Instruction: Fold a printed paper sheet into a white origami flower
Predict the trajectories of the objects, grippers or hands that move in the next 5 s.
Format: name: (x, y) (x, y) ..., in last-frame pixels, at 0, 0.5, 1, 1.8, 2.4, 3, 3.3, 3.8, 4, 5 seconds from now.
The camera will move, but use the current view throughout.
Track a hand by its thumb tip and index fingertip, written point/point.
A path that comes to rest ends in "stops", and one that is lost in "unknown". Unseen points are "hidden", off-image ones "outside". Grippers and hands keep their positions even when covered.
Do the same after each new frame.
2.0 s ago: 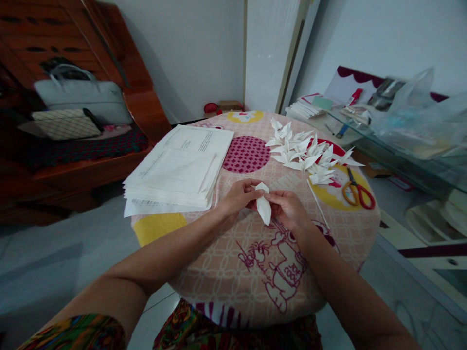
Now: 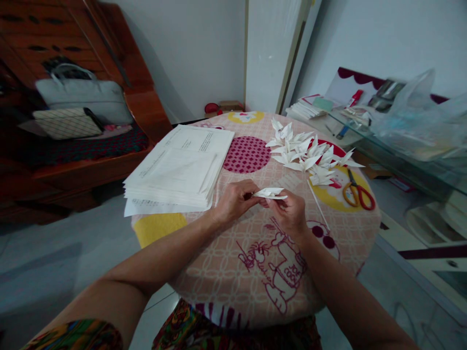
white folded paper origami flower: (270, 193) (264, 201) (266, 204) (265, 203) (265, 205) (265, 206) (266, 205) (264, 208) (264, 208) (265, 198)
left hand: (265, 199)/(264, 202) (264, 206)/(263, 207) (264, 208)/(264, 212) (265, 205)/(261, 208) (264, 209)/(260, 212) (266, 212)/(259, 215) (265, 216)/(258, 216) (263, 216)/(259, 218) (263, 216)/(259, 218) (266, 209)/(257, 211)
right hand: (269, 200)/(264, 198) (277, 206)/(270, 198) (273, 208)/(268, 197) (275, 210)/(267, 204) (275, 214)/(264, 210) (275, 215)/(265, 213) (279, 215)/(265, 211) (275, 218)/(262, 216) (275, 219)/(262, 217) (273, 207)/(263, 206)

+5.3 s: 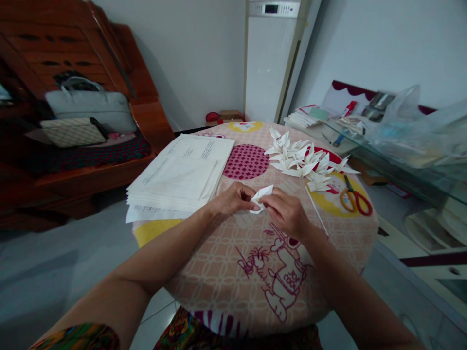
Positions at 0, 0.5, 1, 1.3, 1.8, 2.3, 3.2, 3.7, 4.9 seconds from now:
white folded paper origami flower: (260, 197) (258, 186) (260, 194) (262, 191) (265, 190) (264, 197) (262, 197) (258, 201) (260, 186)
left hand: (262, 211)/(253, 209) (259, 197)/(254, 196) (265, 201)/(257, 204) (266, 199)/(255, 203) (260, 194)/(259, 189) (260, 198)/(263, 196) (267, 202)/(258, 199) (264, 193)/(252, 203) (257, 181)/(256, 189)
right hand: (269, 205)/(258, 205) (265, 192)/(257, 193) (266, 196)/(261, 196) (275, 188)/(273, 186) (265, 194)/(260, 192) (264, 199)/(260, 202) (262, 204)/(270, 211) (259, 200)/(266, 211) (261, 193)/(264, 204)

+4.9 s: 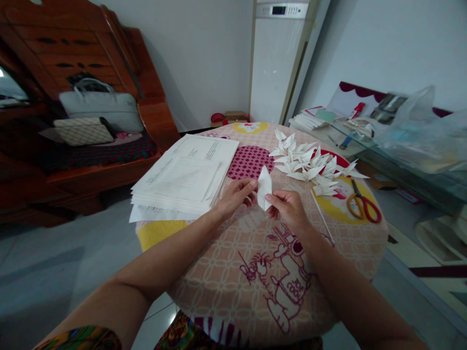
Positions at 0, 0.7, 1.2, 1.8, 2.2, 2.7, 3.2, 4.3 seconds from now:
left hand: (261, 184)/(260, 192) (262, 195)/(264, 189) (264, 201)/(266, 189) (268, 200)/(266, 188) (264, 196)/(260, 188) (259, 194)/(259, 197) (259, 194)/(259, 197) (258, 190)/(258, 192)
right hand: (265, 196)/(268, 208) (260, 204)/(260, 200) (267, 196)/(264, 202) (271, 195)/(272, 207) (274, 197)/(265, 202) (271, 197)/(264, 201) (271, 196)/(265, 202) (273, 194)/(267, 198)

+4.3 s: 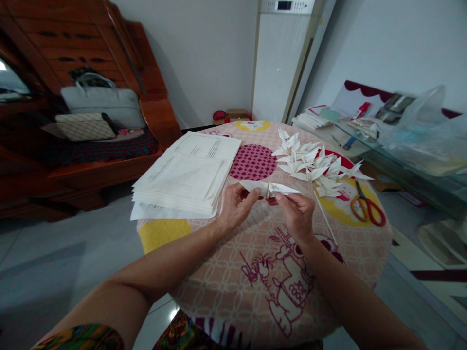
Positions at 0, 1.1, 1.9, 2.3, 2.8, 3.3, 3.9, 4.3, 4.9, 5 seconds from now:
left hand: (261, 190)/(261, 192) (259, 186)/(262, 188) (270, 197)/(265, 194) (273, 201)/(267, 194) (267, 195)/(267, 194) (266, 196)/(265, 194) (270, 198)/(270, 187) (269, 198)/(264, 189) (265, 195)/(263, 189) (266, 195)/(263, 189)

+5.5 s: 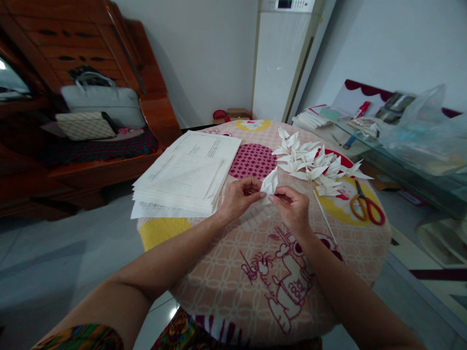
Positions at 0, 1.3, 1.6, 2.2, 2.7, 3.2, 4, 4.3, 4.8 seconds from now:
white folded paper origami flower: (269, 185) (264, 194) (263, 195) (270, 189) (267, 187) (273, 188) stops
left hand: (269, 196)/(262, 192) (270, 196)/(257, 199) (269, 196)/(258, 200) (272, 197)/(264, 197) (265, 194)/(263, 192) (263, 194)/(262, 199) stops
right hand: (270, 197)/(271, 197) (265, 199)/(267, 204) (264, 201)/(267, 206) (270, 198)/(271, 201) (266, 201)/(268, 197) (273, 196)/(272, 197) (275, 194)/(275, 193) stops

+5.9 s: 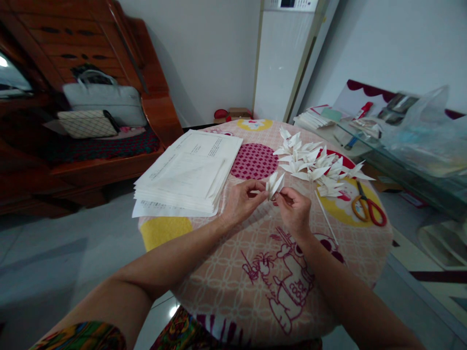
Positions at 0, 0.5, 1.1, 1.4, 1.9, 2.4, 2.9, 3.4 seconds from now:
right hand: (275, 195)/(274, 198) (276, 193)/(275, 195) (276, 193)/(273, 193) (276, 194)/(273, 193) (275, 192)/(273, 192) (276, 192)/(273, 192) (275, 194)/(271, 192) (279, 191)/(278, 189)

